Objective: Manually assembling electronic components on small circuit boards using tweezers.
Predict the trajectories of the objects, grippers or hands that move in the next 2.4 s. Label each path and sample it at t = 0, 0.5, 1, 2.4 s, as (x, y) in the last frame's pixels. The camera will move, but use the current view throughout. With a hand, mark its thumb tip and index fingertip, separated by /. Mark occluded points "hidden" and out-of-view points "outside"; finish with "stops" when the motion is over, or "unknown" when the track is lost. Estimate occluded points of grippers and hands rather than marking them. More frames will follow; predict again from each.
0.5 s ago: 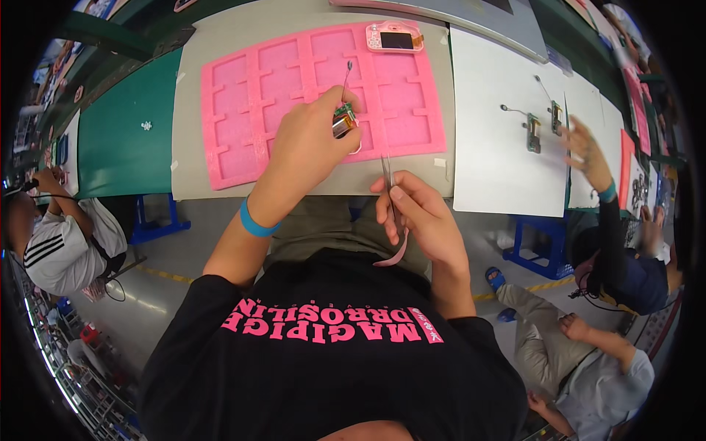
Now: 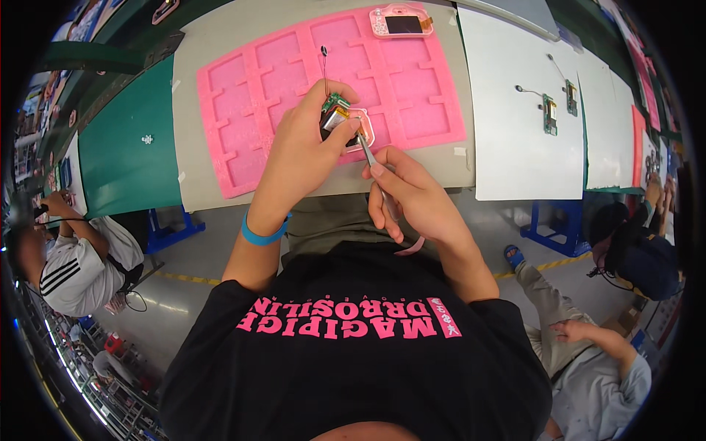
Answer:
metal tweezers: (370, 158) (369, 164) (368, 167) (378, 142)
green circuit board with battery and wired speaker: (334, 114) (312, 143) (323, 152) (346, 148)
pink device casing with screen: (355, 130) (345, 138) (351, 140) (368, 142)
left hand: (354, 127)/(353, 105) (331, 147)/(334, 134) (338, 159)/(346, 152) (337, 128)/(361, 125)
right hand: (375, 167)/(368, 175) (374, 179)/(371, 185) (375, 189)/(381, 188) (389, 155)/(372, 132)

